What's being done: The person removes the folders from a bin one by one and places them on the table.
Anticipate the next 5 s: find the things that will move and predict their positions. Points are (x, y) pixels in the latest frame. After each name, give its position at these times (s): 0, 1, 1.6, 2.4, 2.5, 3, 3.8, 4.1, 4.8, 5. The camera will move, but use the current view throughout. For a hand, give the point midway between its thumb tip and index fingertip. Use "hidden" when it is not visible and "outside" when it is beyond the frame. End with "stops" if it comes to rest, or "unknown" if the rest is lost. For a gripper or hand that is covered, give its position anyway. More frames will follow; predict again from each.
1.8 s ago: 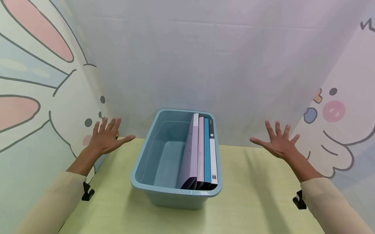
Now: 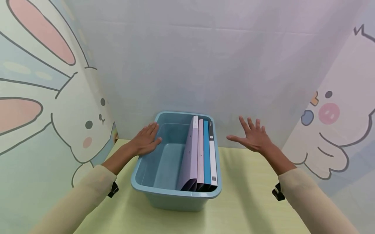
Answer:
purple folder: (190, 156) (190, 156) (190, 156) (188, 156) (187, 156) (187, 156) (187, 153) (187, 151) (193, 146) (196, 145)
right hand: (238, 127) (225, 129) (211, 130) (196, 133) (195, 133) (185, 135) (186, 128) (192, 123) (208, 119) (212, 118)

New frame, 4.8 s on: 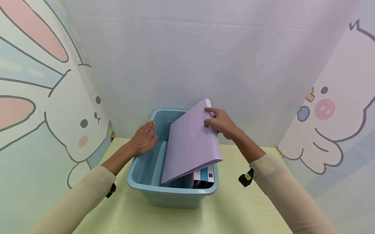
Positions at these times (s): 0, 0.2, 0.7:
purple folder: (190, 144) (193, 142) (204, 138)
right hand: (204, 116) (209, 115) (225, 113)

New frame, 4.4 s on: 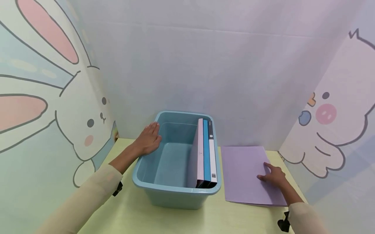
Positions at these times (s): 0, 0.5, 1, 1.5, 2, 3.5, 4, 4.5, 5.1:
purple folder: (249, 174) (249, 176) (249, 176) (249, 175) (251, 176) (270, 176) stops
right hand: (264, 172) (265, 176) (234, 181) (228, 188) (230, 189) (253, 189) (252, 173) (239, 153) (224, 138)

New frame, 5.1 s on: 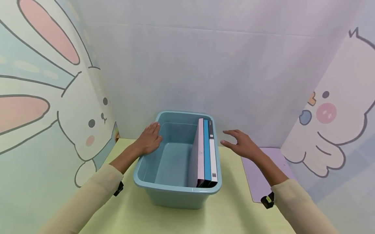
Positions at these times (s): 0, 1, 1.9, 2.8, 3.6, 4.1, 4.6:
pink folder: (198, 153) (198, 153) (195, 153) (195, 151) (201, 148) (212, 143) (225, 143)
right hand: (224, 138) (203, 135) (190, 139) (199, 127) (220, 124) (236, 122) (247, 125)

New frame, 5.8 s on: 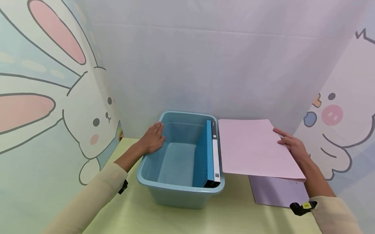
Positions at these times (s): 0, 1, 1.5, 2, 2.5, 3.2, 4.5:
pink folder: (255, 148) (254, 167) (253, 173) (254, 174) (254, 176) (255, 176) (258, 176)
right hand: (278, 134) (274, 153) (272, 161) (270, 167) (269, 173) (261, 169) (238, 185)

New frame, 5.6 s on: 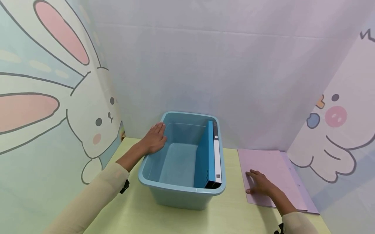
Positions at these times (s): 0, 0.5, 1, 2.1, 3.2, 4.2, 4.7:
blue folder: (207, 156) (207, 156) (207, 156) (207, 156) (204, 155) (202, 155) (199, 153)
right hand: (249, 185) (249, 181) (248, 164) (228, 138) (208, 138) (199, 137) (202, 131)

